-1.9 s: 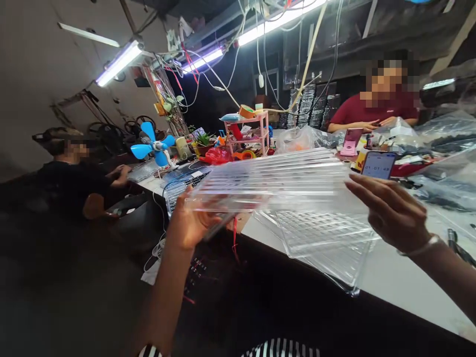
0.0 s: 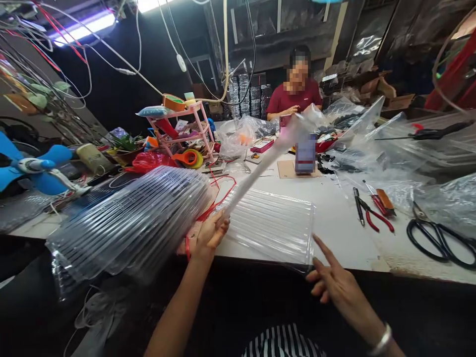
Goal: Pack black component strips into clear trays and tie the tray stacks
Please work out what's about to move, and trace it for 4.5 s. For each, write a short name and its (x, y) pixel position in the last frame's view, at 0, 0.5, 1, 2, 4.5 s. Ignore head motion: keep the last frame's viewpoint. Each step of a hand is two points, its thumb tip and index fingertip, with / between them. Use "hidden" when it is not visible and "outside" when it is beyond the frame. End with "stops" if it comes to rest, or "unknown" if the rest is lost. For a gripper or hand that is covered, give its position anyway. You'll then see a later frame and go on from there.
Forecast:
clear ribbed plastic tray: (264, 164) (308, 221) (317, 212) (329, 199) outside
clear ribbed plastic tray: (268, 226) (268, 226) (310, 216) (321, 207) outside
left hand: (224, 213)/(225, 211) (218, 207)/(217, 197) (238, 216)/(233, 203) (276, 196)/(261, 181) (440, 104)/(431, 115)
right hand: (313, 261)/(313, 242) (427, 280)/(423, 257) unknown

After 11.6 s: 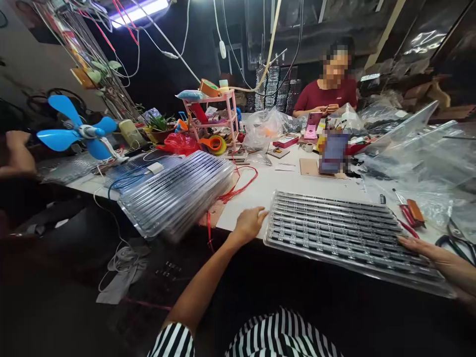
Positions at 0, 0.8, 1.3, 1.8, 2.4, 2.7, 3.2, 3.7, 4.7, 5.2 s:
clear tray of black component strips: (338, 231) (311, 204) (305, 206) (297, 205) (301, 202) (305, 202) (304, 204) (293, 209) (299, 208) (299, 208)
clear ribbed tray cover: (338, 228) (311, 202) (305, 203) (297, 203) (300, 200) (306, 200) (304, 202) (293, 208) (300, 196) (303, 203)
red plastic string: (237, 190) (237, 190) (237, 190) (237, 190) (267, 163) (261, 162) (249, 161) stops
left hand: (267, 209)/(266, 208) (336, 205)/(324, 195) (263, 191)/(263, 186) (230, 189)/(228, 184) (279, 159)/(277, 159) unknown
right hand: (403, 238)/(397, 238) (348, 210)/(347, 199) (408, 191)/(406, 186) (348, 222)/(348, 212) (350, 224)/(349, 213) (350, 223)/(351, 211) (348, 221)/(345, 210) (346, 221)/(342, 212) (367, 223)/(366, 209) (377, 200)/(367, 190)

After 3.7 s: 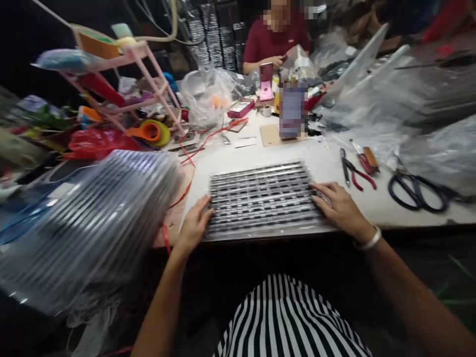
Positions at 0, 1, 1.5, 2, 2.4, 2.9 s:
clear ribbed tray cover: (260, 198) (263, 189) (267, 195) (273, 191) (277, 189) (266, 196)
left hand: (212, 212)/(212, 198) (198, 210)/(187, 194) (201, 206)/(206, 197) (214, 211)/(210, 195) (207, 199)/(204, 188) (205, 200)/(204, 190)
right hand: (316, 197)/(311, 187) (338, 201)/(335, 184) (345, 169)/(333, 157) (361, 170)/(358, 149) (346, 176)/(336, 166) (314, 186)/(311, 176)

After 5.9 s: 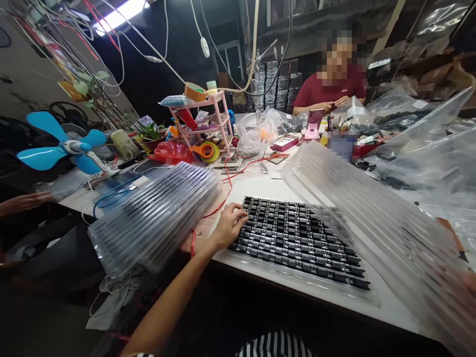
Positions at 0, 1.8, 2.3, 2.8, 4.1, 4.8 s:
clear ribbed tray cover: (368, 223) hidden (420, 215) (411, 215) (401, 214) (344, 225)
left hand: (246, 215)/(250, 215) (259, 221)/(251, 201) (270, 238)/(265, 209) (289, 247)/(281, 213) (348, 266)/(333, 225) (214, 219)/(221, 216)

